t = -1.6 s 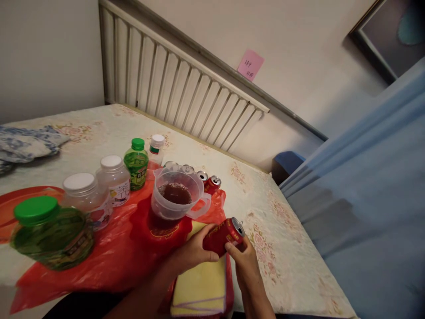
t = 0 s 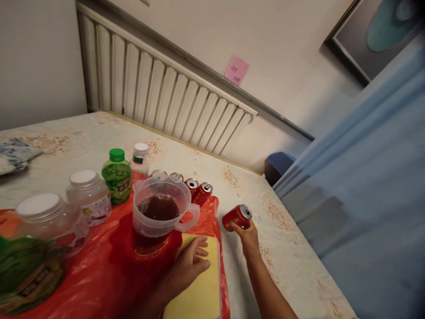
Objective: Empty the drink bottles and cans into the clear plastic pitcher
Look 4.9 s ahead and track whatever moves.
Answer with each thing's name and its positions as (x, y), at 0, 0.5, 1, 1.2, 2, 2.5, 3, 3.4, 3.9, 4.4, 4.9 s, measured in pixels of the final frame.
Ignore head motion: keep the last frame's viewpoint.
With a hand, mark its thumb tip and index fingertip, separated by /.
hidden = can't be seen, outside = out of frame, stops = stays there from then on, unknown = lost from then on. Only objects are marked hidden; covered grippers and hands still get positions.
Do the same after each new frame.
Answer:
red drink can: (236, 219) (228, 207) stops
left hand: (205, 263)/(207, 242) (205, 263)/(209, 245) (204, 265)/(208, 248) stops
right hand: (232, 223)/(238, 217) (226, 213)/(230, 206) (222, 213)/(227, 210) stops

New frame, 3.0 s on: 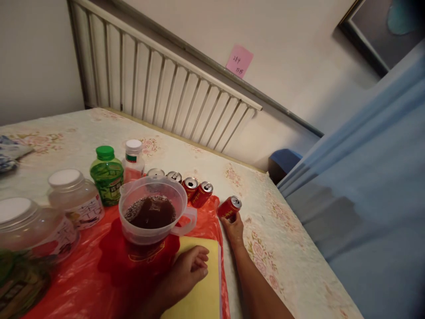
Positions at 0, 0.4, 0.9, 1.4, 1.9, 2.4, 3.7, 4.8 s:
red drink can: (202, 194) (202, 194) (202, 194) (202, 194) (202, 194) (202, 194) (202, 194) (215, 219)
left hand: (204, 271)/(209, 255) (204, 272)/(209, 256) (204, 271)/(209, 256) (204, 271)/(209, 256) (204, 271)/(209, 255) (204, 271)/(209, 255) (204, 273)/(208, 257) (200, 264)/(197, 239)
right hand: (223, 216)/(228, 211) (223, 216)/(227, 211) (222, 217)/(228, 211) (222, 217)/(228, 211) (222, 216)/(228, 211) (223, 216)/(227, 212) (220, 213)/(227, 203) (219, 220)/(230, 199)

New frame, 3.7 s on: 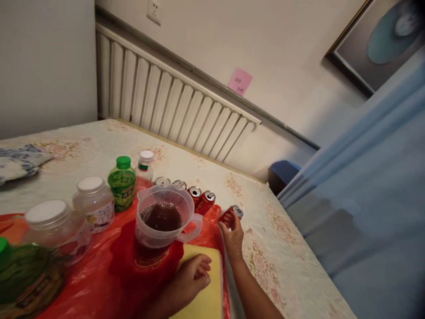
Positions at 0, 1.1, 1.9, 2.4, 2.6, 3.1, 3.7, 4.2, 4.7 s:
clear plastic pitcher: (161, 222) (161, 222) (161, 222) (163, 226) (163, 225) (177, 216) (228, 231) (233, 271) (226, 267)
red drink can: (205, 203) (220, 225) (206, 285) (199, 294) (198, 294) (197, 294) (179, 240) (179, 235) (179, 235)
left hand: (208, 281)/(212, 265) (204, 271)/(201, 246) outside/(208, 272) outside/(199, 281) outside/(196, 284) outside/(192, 284) (165, 274)/(173, 232) (168, 265)/(173, 227) (168, 264)/(173, 226)
right hand: (223, 221)/(230, 212) (223, 227)/(233, 207) (217, 288)/(220, 247) (203, 222)/(190, 232) (196, 218)/(195, 237) (210, 204)/(217, 222) (269, 201)/(284, 227) (265, 228)/(280, 252) (253, 228)/(269, 248)

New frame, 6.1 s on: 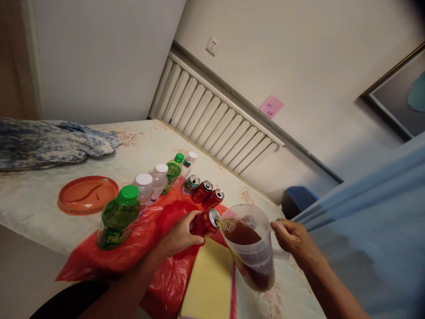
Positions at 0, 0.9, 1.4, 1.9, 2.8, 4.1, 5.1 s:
clear plastic pitcher: (250, 246) (250, 247) (250, 247) (250, 247) (249, 247) (232, 212) (201, 211)
red drink can: (205, 224) (204, 224) (204, 224) (205, 224) (204, 225) (211, 262) (220, 266)
left hand: (201, 240)/(205, 215) (201, 240)/(205, 215) (201, 240)/(205, 214) (201, 240)/(204, 215) (200, 240)/(204, 214) (200, 293)/(214, 247) (209, 292)/(223, 251)
right hand: (270, 222)/(285, 237) (270, 222)/(284, 237) (270, 222)/(285, 237) (269, 222)/(285, 237) (268, 222)/(283, 237) (263, 208)/(268, 223) (239, 214)/(230, 212)

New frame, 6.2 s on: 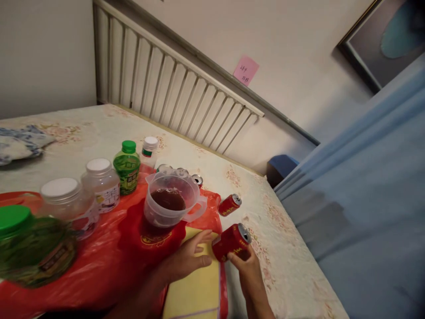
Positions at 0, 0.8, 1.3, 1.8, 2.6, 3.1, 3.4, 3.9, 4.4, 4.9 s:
red drink can: (230, 243) (242, 215) stops
left hand: (212, 260)/(215, 233) (210, 269)/(217, 248) (210, 268)/(216, 248) (208, 269)/(215, 249) (208, 269)/(215, 249) (207, 270)/(215, 250) (207, 270)/(215, 250) (208, 271)/(216, 250) (207, 270)/(216, 251) (200, 273)/(212, 253)
right hand: (228, 253)/(233, 241) (238, 218)/(244, 213) (235, 219)/(241, 214) stops

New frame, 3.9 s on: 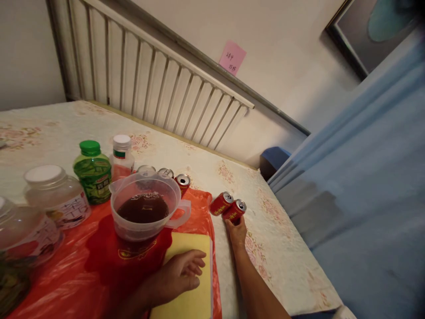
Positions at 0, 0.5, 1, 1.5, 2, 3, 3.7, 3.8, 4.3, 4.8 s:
left hand: (196, 284)/(205, 258) (195, 283)/(205, 258) (190, 285)/(202, 260) (189, 278)/(196, 262) (188, 280)/(196, 265) stops

